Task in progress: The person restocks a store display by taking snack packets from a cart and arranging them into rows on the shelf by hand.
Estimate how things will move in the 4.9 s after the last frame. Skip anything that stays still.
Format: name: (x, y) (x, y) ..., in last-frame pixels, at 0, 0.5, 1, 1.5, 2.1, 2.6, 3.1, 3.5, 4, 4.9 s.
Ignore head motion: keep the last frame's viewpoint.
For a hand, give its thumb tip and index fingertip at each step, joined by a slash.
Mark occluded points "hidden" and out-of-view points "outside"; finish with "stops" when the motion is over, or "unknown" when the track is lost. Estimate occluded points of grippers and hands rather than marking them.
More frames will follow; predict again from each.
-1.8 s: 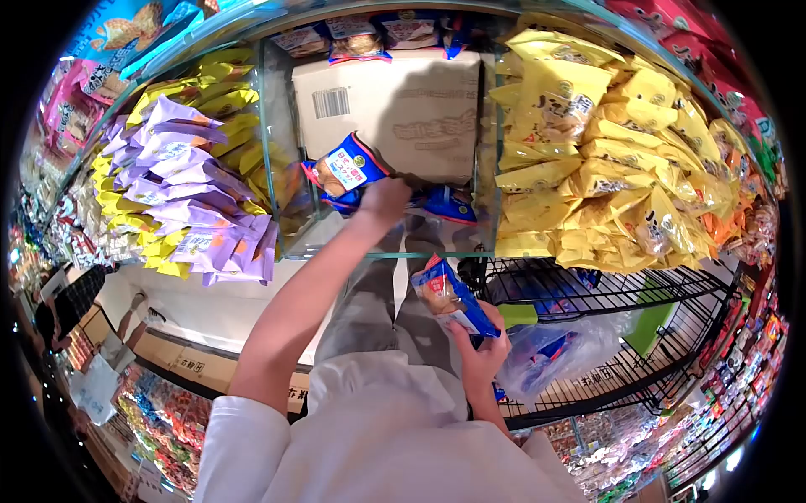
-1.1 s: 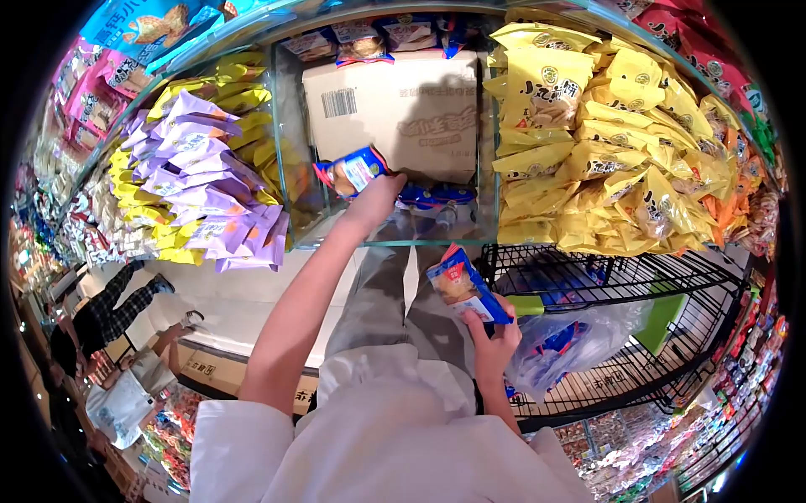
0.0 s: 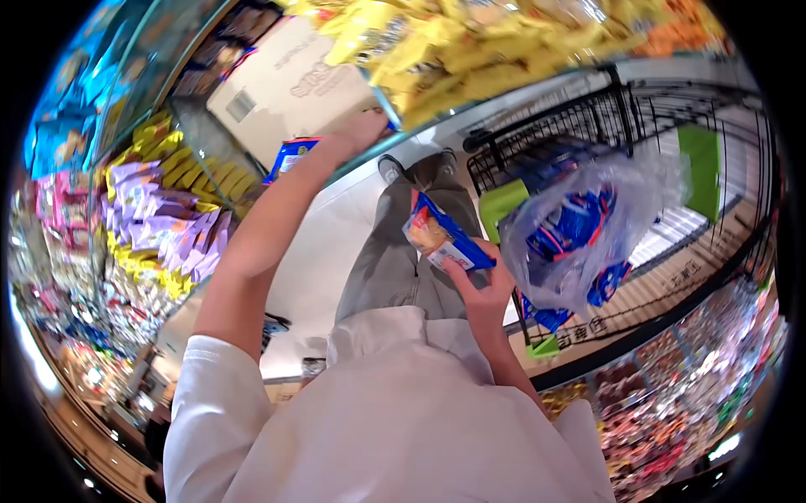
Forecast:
blue biscuit packet: (443, 236) (436, 250) (443, 265) (430, 246) (420, 228) (400, 232) (260, 288) (260, 286) (249, 300) (272, 325)
blue biscuit packet: (290, 158) (290, 158) (290, 158) (290, 158) (290, 158) (290, 158) (284, 165) (295, 168) (288, 224) (314, 247)
blue biscuit packet: hidden hidden hidden hidden hidden hidden hidden hidden (213, 179) (236, 140)
left hand: (389, 132)/(384, 123) (393, 132)/(392, 121) (389, 131)/(392, 117) (360, 148)/(366, 133) (361, 146)/(356, 138) (289, 165)/(284, 146) (242, 286)/(278, 244) (243, 280)/(268, 227) (259, 288)/(243, 227) (286, 309)/(267, 254)
right hand: (449, 262)/(465, 246) (435, 271)/(453, 259) (438, 280)/(456, 272) (431, 267)/(447, 257) (425, 247)/(438, 234) (400, 254)/(417, 225) (266, 166)/(252, 148) (269, 180)/(247, 166) (232, 213)/(236, 189) (290, 144)/(284, 141)

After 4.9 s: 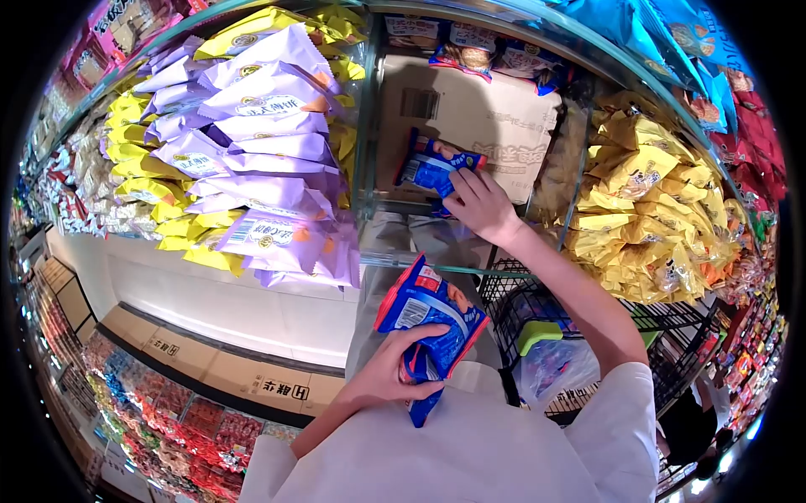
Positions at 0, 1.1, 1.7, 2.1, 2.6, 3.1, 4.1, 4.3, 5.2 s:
blue biscuit packet: (423, 400) (434, 391) (425, 396) (427, 388) (420, 395) (424, 395) (431, 394) (433, 395) (441, 393)
blue biscuit packet: (431, 316) (450, 305) (448, 309) (450, 305) (447, 305) (449, 307) (454, 311) (458, 312) (465, 306)
blue biscuit packet: (438, 166) (389, 204) (394, 204) (390, 201) (392, 208) (395, 206) (404, 204) stops
left hand: (439, 387)/(441, 331) (453, 382)/(458, 319) (447, 379)/(453, 322) (447, 370)/(453, 313) (439, 377)/(447, 319) unknown
right hand: (458, 204)/(457, 197) (392, 212)/(383, 203) (406, 214)/(411, 208) (408, 213)/(407, 207) (405, 216)/(389, 207) (402, 213)/(394, 200) (448, 214)/(451, 214) (448, 215)/(448, 214) (433, 216)/(428, 200)

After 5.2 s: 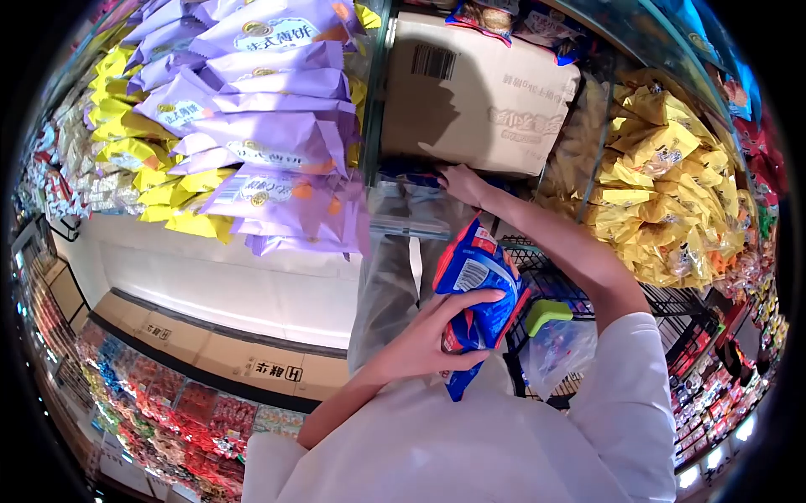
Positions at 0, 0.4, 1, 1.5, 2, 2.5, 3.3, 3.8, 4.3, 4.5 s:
blue biscuit packet: (461, 377) (439, 392) (425, 381) (442, 375) (421, 371) (395, 390) (429, 428) (435, 456) (413, 411) (408, 375)
blue biscuit packet: (481, 280) (458, 318) (435, 313) (454, 302) (431, 295) (401, 330) (474, 406) (499, 427) (611, 322) (539, 194)
left hand: (483, 355)/(496, 293) (460, 377)/(470, 330) (442, 370)/(443, 323) (459, 362)/(462, 311) (438, 354)/(438, 306) (409, 377)/(408, 333) (442, 437)/(460, 397) (448, 456)/(480, 429) (437, 414)/(468, 364) (431, 375)/(458, 319)
right hand: (439, 186)/(434, 169) (481, 193)/(496, 190) (480, 190)/(486, 188) (484, 181)/(488, 182) (467, 175)/(481, 179) (563, 231)/(541, 210) (482, 413)/(504, 389) (512, 427)/(521, 419) (610, 349)/(637, 329) (552, 212)/(567, 188)

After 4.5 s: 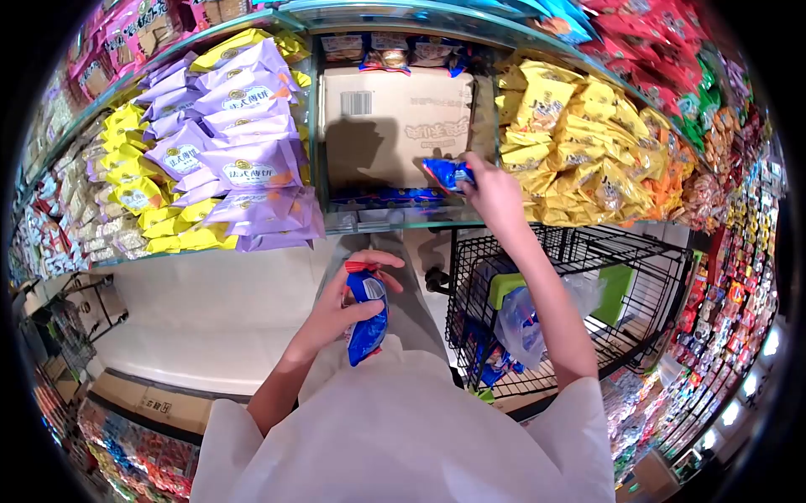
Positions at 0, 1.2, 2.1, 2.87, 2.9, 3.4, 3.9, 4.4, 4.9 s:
blue biscuit packet: (366, 314) (366, 283) (391, 270) (412, 288) (416, 294) (391, 312) (372, 306) (374, 297) (379, 293)
blue biscuit packet: (448, 174) (427, 191) (418, 200) (453, 201) (443, 211) (422, 258) (396, 252) (403, 245) (403, 239)
left hand: (384, 308)/(395, 263) (381, 270)/(382, 232) (409, 258)/(407, 207) (434, 279)/(443, 240) (435, 284)/(446, 245) (409, 310)/(426, 275) (389, 301)/(399, 269) (390, 296)/(402, 261) (393, 291)/(407, 255)
right hand: (463, 185)/(468, 162) (433, 187)/(426, 178) (454, 209)/(458, 183) (454, 216)/(446, 198) (449, 228)/(440, 207) (428, 194)/(430, 191) (431, 203)/(434, 201) (435, 203)/(437, 202) (395, 200)/(393, 195)

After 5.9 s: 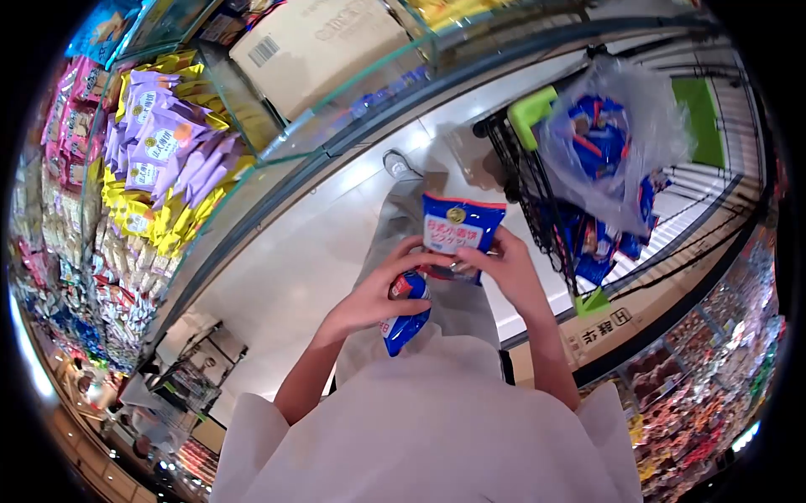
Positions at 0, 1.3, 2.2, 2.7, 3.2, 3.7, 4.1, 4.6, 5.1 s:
blue biscuit packet: (405, 311) (281, 299) (236, 171) (260, 132) (254, 74) (299, 44) (289, 30) (342, 97) (332, 101)
blue biscuit packet: (458, 234) (373, 91) (311, 131) (308, 127) (244, 105) (244, 105) hidden hidden hidden
blue biscuit packet: hidden hidden hidden hidden (266, 81) (265, 46) (283, 110) (309, 146) (302, 144)
left hand: (425, 307)/(448, 265) (302, 284)/(299, 242) (236, 160)/(248, 142) (260, 120)/(269, 105) (243, 85)/(256, 77) (252, 48)/(250, 46) (278, 95)/(278, 87) (323, 126)/(327, 127) (314, 124)/(317, 129)
right hand: (461, 254)/(465, 230) (384, 123)/(401, 70) (306, 136)/(301, 124) (303, 133)/(300, 120) (241, 57)/(252, 54) (282, 35)/(300, 28) (299, 38)/(297, 22) (346, 95)/(341, 90) (338, 104)/(333, 98)

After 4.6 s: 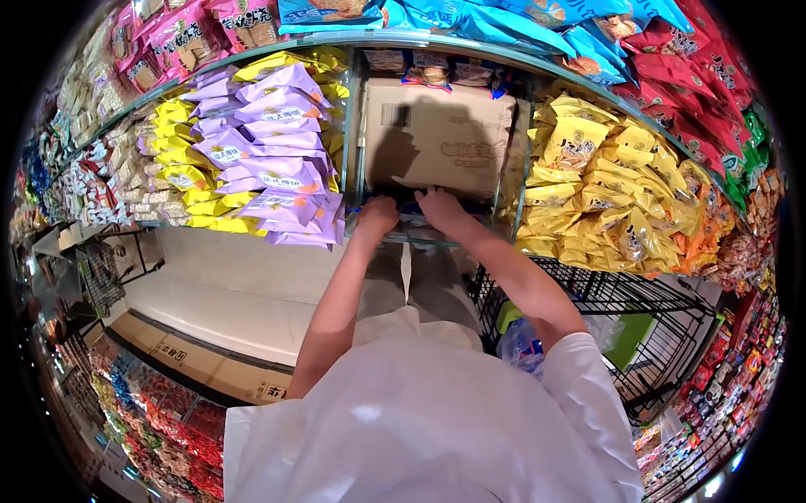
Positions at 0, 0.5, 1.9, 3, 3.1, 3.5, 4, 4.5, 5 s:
blue biscuit packet: (366, 211) (365, 212) (384, 199) stops
blue biscuit packet: hidden hidden hidden hidden hidden hidden (551, 350) (515, 426) (430, 349)
blue biscuit packet: hidden hidden hidden hidden hidden hidden (556, 336) (565, 380) (464, 319)
left hand: (391, 214)/(390, 211) (387, 211)/(386, 215) (448, 295)/(453, 298) (431, 276)/(437, 274) (456, 285)/(459, 284) (549, 380)/(555, 379) (532, 365)/(549, 363) (517, 403)/(516, 402) (424, 330)/(418, 324)
right hand: (424, 206)/(423, 196) (416, 214)/(413, 199) (499, 241)/(494, 235) (478, 235)/(472, 232) (494, 281)/(489, 275) (538, 407)/(536, 401) (546, 342)/(550, 347) (550, 409)/(568, 394) (485, 344)/(491, 345)

